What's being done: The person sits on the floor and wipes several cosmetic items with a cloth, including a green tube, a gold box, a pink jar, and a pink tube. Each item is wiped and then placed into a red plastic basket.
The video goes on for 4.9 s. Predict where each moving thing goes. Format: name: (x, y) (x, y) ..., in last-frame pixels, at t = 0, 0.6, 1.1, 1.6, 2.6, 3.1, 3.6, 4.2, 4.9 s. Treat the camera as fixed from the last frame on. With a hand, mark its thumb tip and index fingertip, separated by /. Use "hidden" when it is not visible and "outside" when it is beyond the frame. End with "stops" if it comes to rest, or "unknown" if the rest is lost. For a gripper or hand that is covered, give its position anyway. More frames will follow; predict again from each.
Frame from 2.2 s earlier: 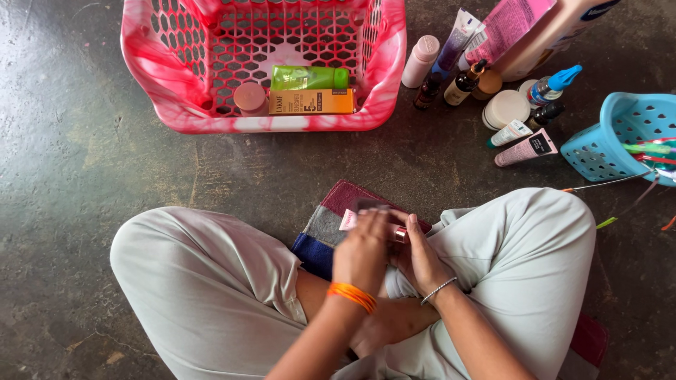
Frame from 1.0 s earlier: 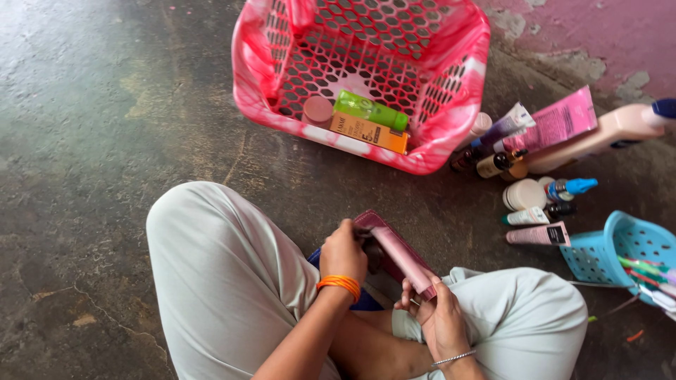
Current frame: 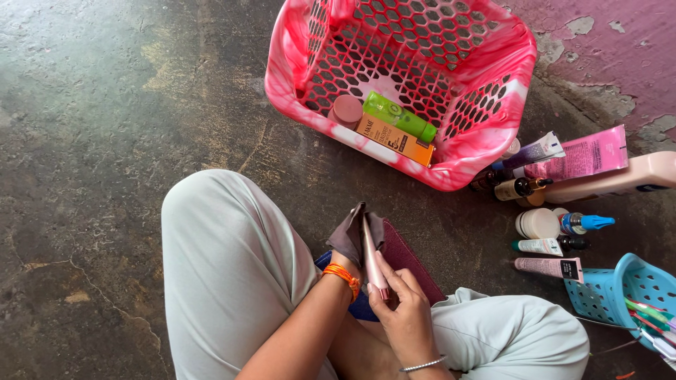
pink tube with metallic cap: (373, 259) (381, 278) (383, 289) (392, 243) hidden hidden hidden (400, 262) (405, 159)
dark brown cloth: (353, 234) (377, 242) (378, 246) (385, 262) (404, 289) (405, 274) (399, 267) (381, 257) (373, 253)
left hand: (358, 206)/(373, 219) (377, 227)/(378, 231) (396, 249)/(392, 242) (401, 233)/(407, 247) (415, 261)/(409, 274) (417, 250)/(412, 254) (414, 251)/(405, 245) (378, 243)/(386, 263) (362, 233)/(374, 250)
right hand: (371, 286)/(379, 252) (375, 309)/(375, 281) (381, 307)/(386, 278) (388, 299)/(415, 244) (432, 300)/(425, 269) (425, 281)/(429, 269) (426, 283)/(425, 260) (414, 277)/(411, 254) (400, 169)/(425, 139)

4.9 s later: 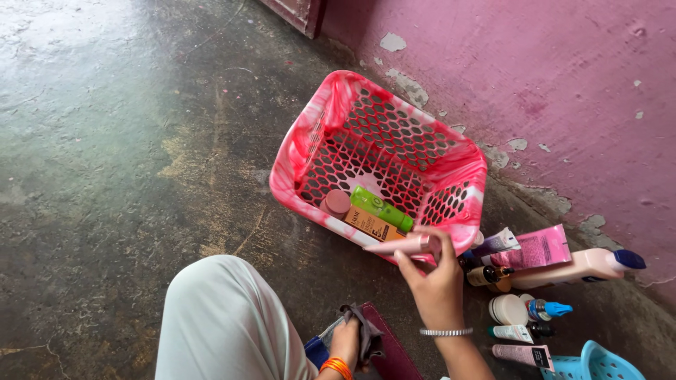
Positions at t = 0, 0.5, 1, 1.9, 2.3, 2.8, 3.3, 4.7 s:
pink tube with metallic cap: (401, 246) (361, 186) (346, 174) (338, 185) (340, 186) (336, 190) (330, 181) (326, 178)
pink tube with black label: (523, 355) hidden hidden hidden hidden hidden hidden (547, 357)
dark brown cloth: (364, 331) (373, 330) (382, 325) (385, 328) (387, 330) (386, 328) (379, 329) (345, 317)
left hand: (354, 310)/(366, 328) (367, 318)/(377, 321) (377, 315)/(385, 322) (381, 317)/(385, 320) (382, 318)/(385, 319) (381, 317)/(385, 319) (376, 317)/(382, 318) (337, 300)/(353, 321)
right hand: (397, 255)/(418, 230) (361, 180)/(366, 165) (330, 167)/(343, 162) (330, 159)/(340, 153) (334, 167)/(342, 152) (326, 170)/(335, 150) (303, 191)/(303, 183) (554, 356)/(590, 362)

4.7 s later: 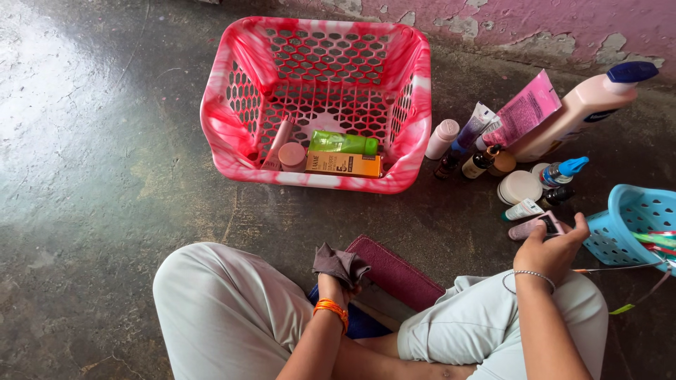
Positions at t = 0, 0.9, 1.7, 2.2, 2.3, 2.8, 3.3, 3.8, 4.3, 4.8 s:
pink tube with black label: (534, 227) (369, 299) (399, 264) (358, 276) (350, 275) (341, 252) (352, 247) (342, 258) (346, 280) (346, 290)
dark brown cloth: (340, 264) (341, 261) (339, 263) (362, 284) (355, 279) (351, 286) (362, 286) (366, 281) (343, 277) (340, 274)
left hand: (327, 252)/(349, 264) (324, 252)/(340, 247) (326, 250)/(338, 249) (350, 267)/(365, 273) (343, 264)/(360, 268) (352, 263)/(361, 259) (371, 279)/(363, 259) (354, 261)/(366, 266) (342, 254)/(352, 264) (334, 252)/(345, 261)
right hand: (538, 224)/(577, 215) (368, 302)/(383, 256) (412, 278)/(409, 269) (362, 316)/(351, 286) (358, 328)/(346, 294) (359, 288)/(360, 273) (371, 293)/(379, 281) (363, 295)/(370, 288) (364, 300)/(368, 305) (362, 320)/(368, 318)

